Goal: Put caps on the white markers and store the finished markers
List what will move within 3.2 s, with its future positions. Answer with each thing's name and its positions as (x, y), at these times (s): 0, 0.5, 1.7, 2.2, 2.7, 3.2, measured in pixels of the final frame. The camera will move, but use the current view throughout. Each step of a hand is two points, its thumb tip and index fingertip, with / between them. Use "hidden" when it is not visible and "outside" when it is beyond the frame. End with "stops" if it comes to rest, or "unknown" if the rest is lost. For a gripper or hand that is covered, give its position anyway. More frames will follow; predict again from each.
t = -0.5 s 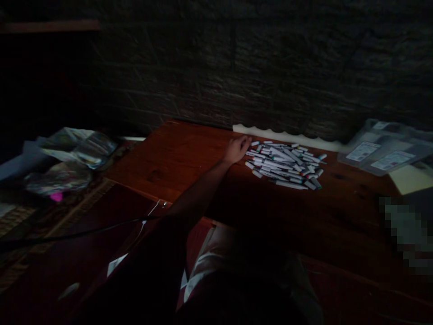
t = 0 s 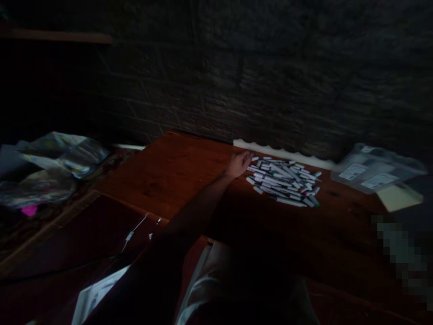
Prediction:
white marker: (291, 202) (291, 202) hidden (302, 205) (285, 177) (281, 177)
left hand: (253, 155)/(251, 162) (252, 155)/(251, 160) (256, 162)/(248, 170) (265, 168)/(260, 172) (280, 183)/(277, 180) (278, 183)/(276, 181)

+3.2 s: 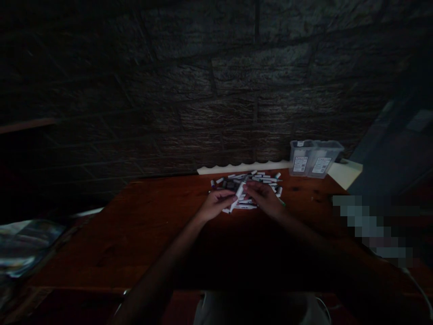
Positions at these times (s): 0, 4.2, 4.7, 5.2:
white marker: (239, 192) (185, 188) stops
white marker: hidden (235, 178) (195, 189) (189, 189)
left hand: (238, 199)/(239, 197) (225, 184)/(225, 184) (196, 191)/(195, 192) (190, 194)/(187, 188)
right hand: (244, 186)/(243, 187) (234, 194)/(233, 189) (240, 194)/(238, 195) (243, 196)/(241, 196)

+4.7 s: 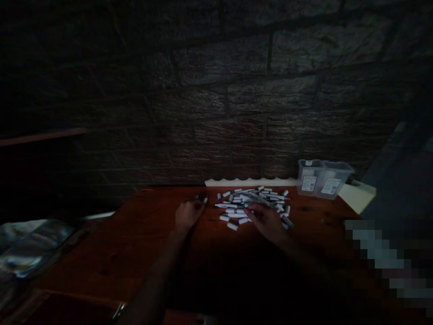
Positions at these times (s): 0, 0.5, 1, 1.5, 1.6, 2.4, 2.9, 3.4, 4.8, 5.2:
white marker: hidden hidden hidden hidden hidden (233, 205) (202, 200) (208, 204) (199, 200) (198, 199)
white marker: hidden hidden (238, 217) (238, 217) (238, 217) (238, 217) (238, 217) (240, 214) (243, 197) (246, 198)
left hand: (204, 203)/(203, 204) (198, 205)/(195, 198) (199, 204)/(195, 200) (198, 204)/(193, 200) (196, 204)/(192, 201) (229, 208)/(230, 209) (204, 197)/(202, 198) (207, 207)/(205, 205) (196, 205)/(195, 198) (196, 203)/(194, 201)
right hand: (248, 210)/(245, 210) (250, 212)/(248, 212) (252, 217)/(250, 212) (257, 215)/(255, 213) (255, 216)/(254, 217) (241, 212)/(241, 209) (250, 218)/(245, 216) (251, 217)/(246, 217) (252, 205)/(249, 202) (252, 207)/(249, 202)

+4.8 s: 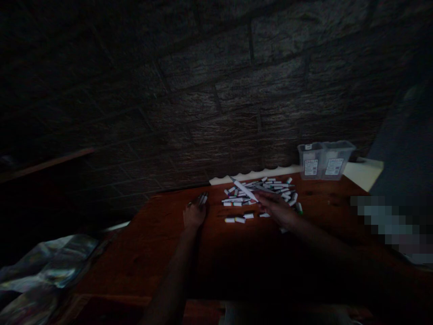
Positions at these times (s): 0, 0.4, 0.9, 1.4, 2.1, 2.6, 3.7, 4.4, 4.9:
white marker: (205, 200) (205, 199) (201, 201) (196, 204) stops
white marker: (245, 190) (248, 190) (242, 195) (233, 202) (207, 200) (200, 199) stops
left hand: (204, 204)/(202, 198) (203, 203)/(201, 201) (216, 198)/(217, 194) (229, 200)/(232, 198) (208, 202)/(200, 195) (203, 202)/(195, 203) (202, 204)/(199, 200) stops
right hand: (255, 196)/(252, 194) (255, 198)/(252, 194) (249, 206)/(245, 202) (243, 213)/(239, 208) (247, 211)/(246, 214) (251, 208)/(250, 211) (255, 208)/(254, 211) (266, 218)/(265, 218) (261, 205)/(258, 206)

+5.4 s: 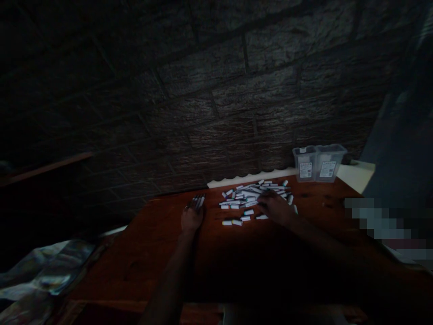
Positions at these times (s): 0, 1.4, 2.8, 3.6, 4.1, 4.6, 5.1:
white marker: hidden hidden (231, 200) (206, 204) (197, 203) stops
right hand: (260, 205)/(258, 204) (262, 202)/(256, 201) (240, 209)/(250, 213) (244, 216)/(253, 219) stops

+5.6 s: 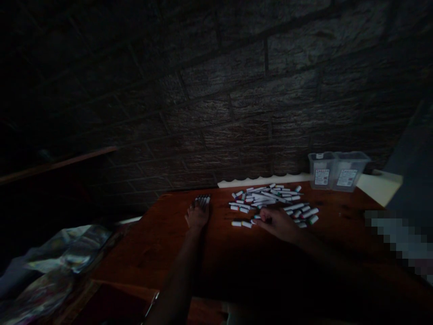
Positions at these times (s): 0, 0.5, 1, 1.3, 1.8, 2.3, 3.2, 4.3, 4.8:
white marker: hidden hidden hidden hidden (272, 198) (268, 197) (239, 199) (216, 201) (204, 201)
left hand: (207, 204)/(198, 200) (203, 204)/(193, 201) (215, 200)/(214, 196) (206, 204)/(191, 200) (209, 204)/(196, 200) (219, 200)/(218, 195) (236, 199)/(237, 204) (216, 207)/(213, 206) (207, 206)/(203, 206)
right hand: (255, 220)/(264, 224) (256, 220)/(264, 224) (267, 208)/(265, 207) (272, 204)/(269, 201) (277, 202)/(274, 195) (273, 203)/(270, 198) (253, 214)/(251, 201) (269, 197)/(273, 206) (266, 200)/(270, 212)

